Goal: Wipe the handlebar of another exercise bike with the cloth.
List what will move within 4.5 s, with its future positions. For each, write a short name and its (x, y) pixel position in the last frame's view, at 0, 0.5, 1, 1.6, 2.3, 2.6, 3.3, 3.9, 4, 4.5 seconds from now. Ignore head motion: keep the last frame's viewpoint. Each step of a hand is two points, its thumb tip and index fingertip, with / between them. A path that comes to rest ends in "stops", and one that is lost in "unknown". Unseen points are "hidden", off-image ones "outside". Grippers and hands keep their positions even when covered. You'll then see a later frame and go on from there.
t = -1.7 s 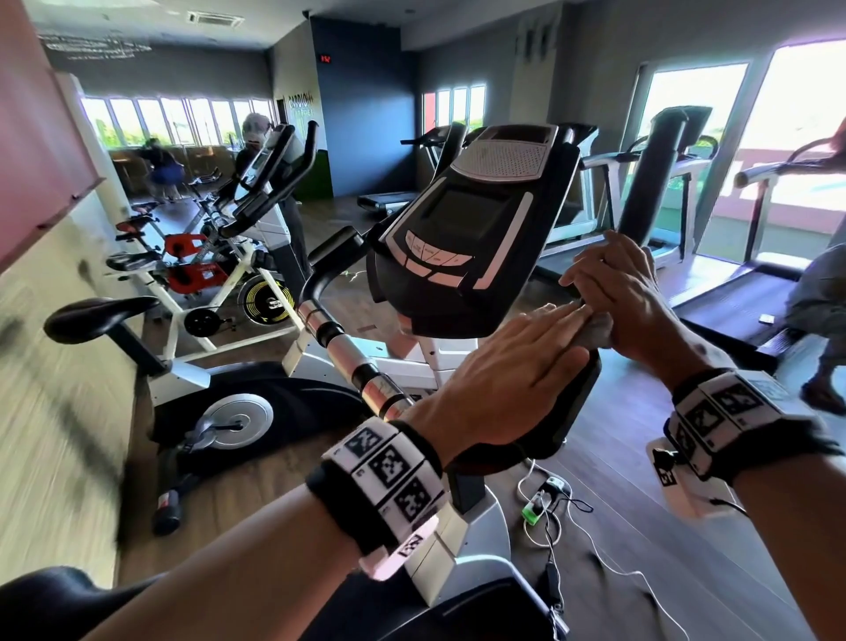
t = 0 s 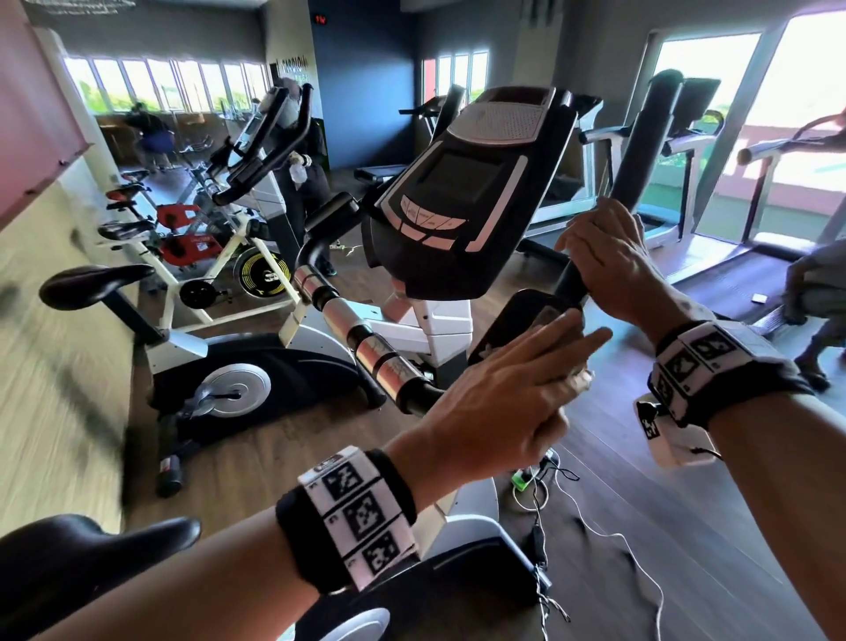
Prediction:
grey cleaning cloth: (562, 383) (573, 342) (585, 298) (553, 305) (556, 299) (532, 313) (449, 396) (459, 405) (459, 404) (461, 415)

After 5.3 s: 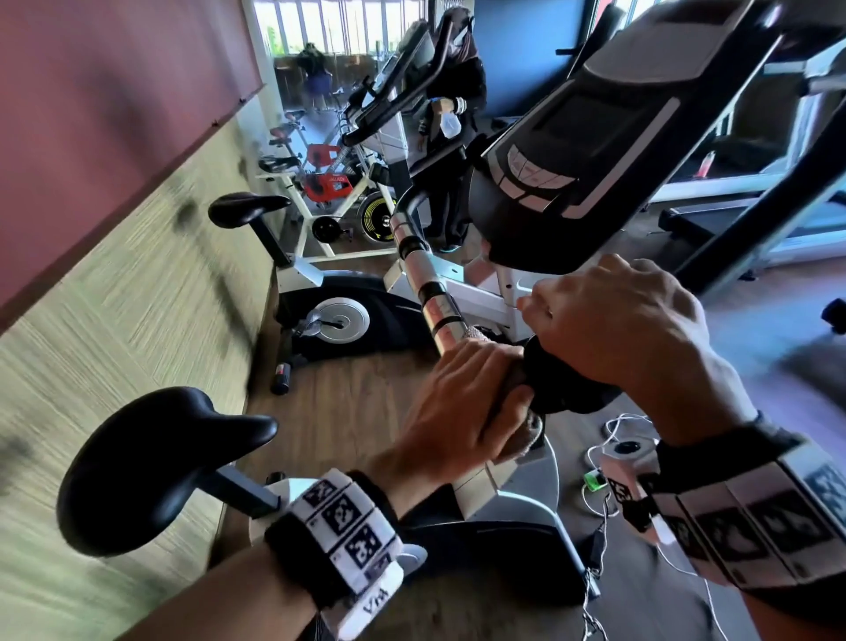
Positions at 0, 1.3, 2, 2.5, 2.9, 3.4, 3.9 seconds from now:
grey cleaning cloth: (518, 416) (478, 345) (469, 329) (462, 311) (462, 309) (463, 315) (458, 308)
left hand: (515, 372)/(515, 374) (469, 321)/(487, 335) (462, 307)/(474, 321) (460, 297)/(470, 316) (460, 297)/(469, 318) (456, 301)/(471, 317) (454, 297)/(469, 308)

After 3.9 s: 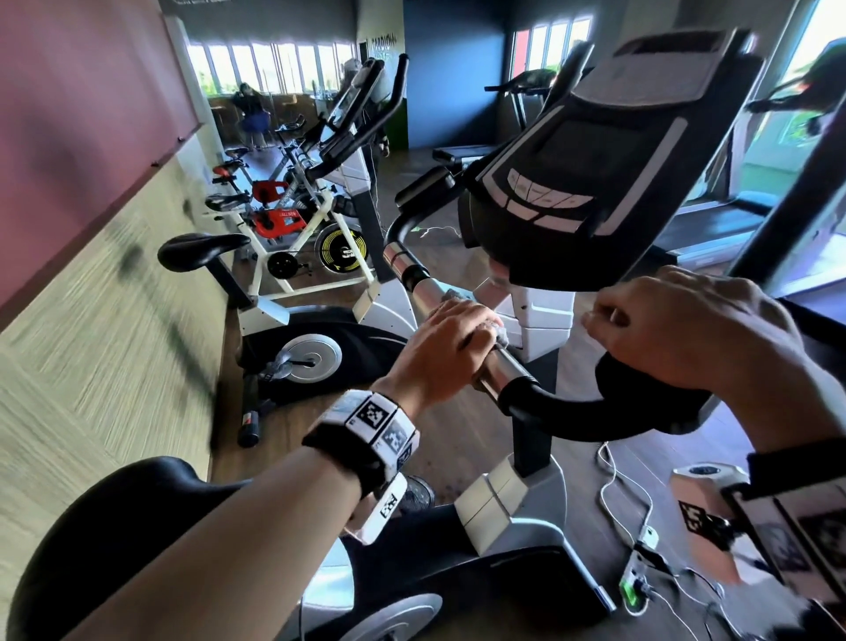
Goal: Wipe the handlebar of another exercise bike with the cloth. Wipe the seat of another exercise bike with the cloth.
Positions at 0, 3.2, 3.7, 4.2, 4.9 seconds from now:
grey cleaning cloth: (490, 336) hidden (111, 513) (144, 510) (148, 505)

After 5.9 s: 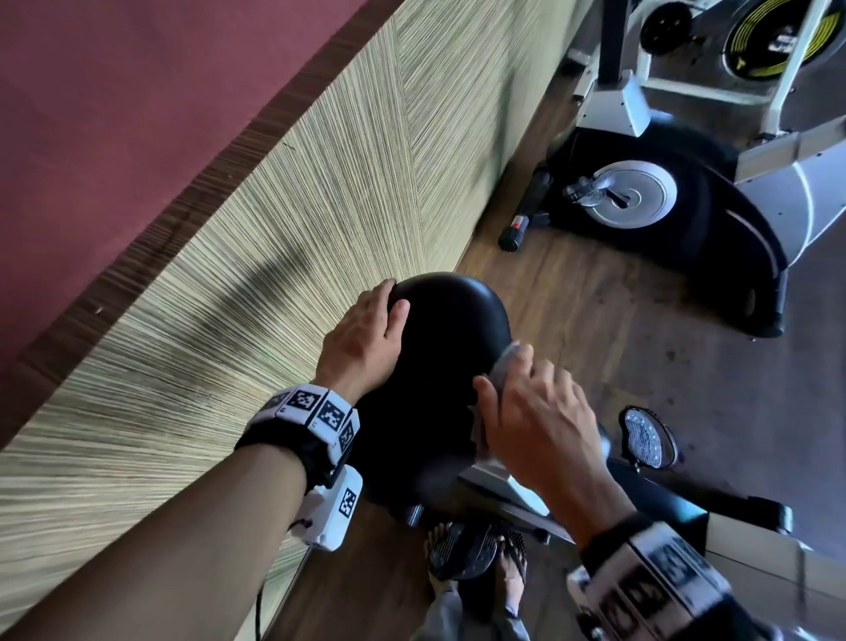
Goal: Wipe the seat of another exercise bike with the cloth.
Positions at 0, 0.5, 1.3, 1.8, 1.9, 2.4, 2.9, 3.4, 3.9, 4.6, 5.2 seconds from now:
grey cleaning cloth: (500, 390) (513, 410) (530, 426) (522, 427) (519, 412) (473, 346) (434, 298) (429, 317) (459, 297) (438, 324) (404, 339)
left hand: (404, 300)/(392, 277) (406, 299)/(392, 278) (406, 299)/(394, 277) (406, 300)/(393, 278) (406, 299)/(394, 277) (516, 404)/(526, 356) (497, 320)/(494, 298) (451, 269)/(440, 286) (512, 328)/(512, 326) (483, 295)/(488, 275) (412, 283)/(393, 280)
right hand: (485, 379)/(531, 367) (504, 393)/(547, 392) (526, 407)/(555, 412) (510, 402)/(555, 374) (476, 379)/(523, 350) (570, 333)/(562, 325) (542, 333)/(531, 338) (504, 336)/(499, 340) (514, 338)/(507, 344) (509, 339)/(502, 343) (488, 345)/(491, 337)

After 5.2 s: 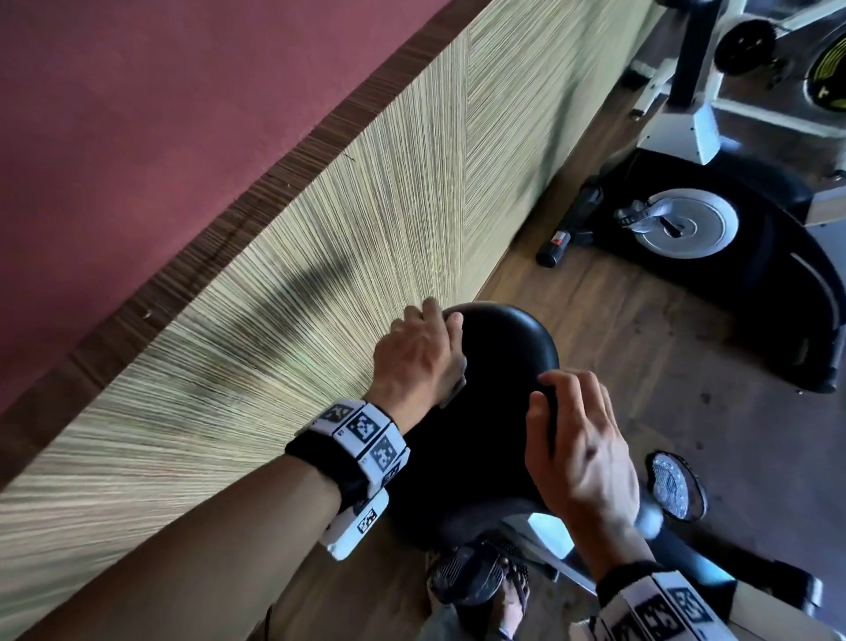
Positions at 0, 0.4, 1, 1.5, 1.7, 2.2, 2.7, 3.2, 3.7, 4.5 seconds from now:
grey cleaning cloth: (444, 370) (428, 389) (433, 401) (432, 390) (441, 386) (419, 416) (413, 437) (424, 416) (413, 414) (418, 509)
left hand: (461, 315)/(439, 306) (455, 343)/(444, 304) (488, 413)/(497, 353) (484, 386)/(499, 331) (507, 423)/(511, 358) (467, 411)/(474, 351) (450, 400)/(455, 344) (436, 362)/(423, 316) (398, 357)/(393, 354) (387, 466)/(355, 423)
right hand: (539, 398)/(541, 387) (542, 401)/(539, 395) (539, 406)/(538, 396) (543, 406)/(541, 397) (552, 403)/(547, 403) (550, 410)/(546, 410) (534, 412)/(532, 391) (530, 418)/(533, 372) (530, 411)/(532, 367) (513, 422)/(519, 363)

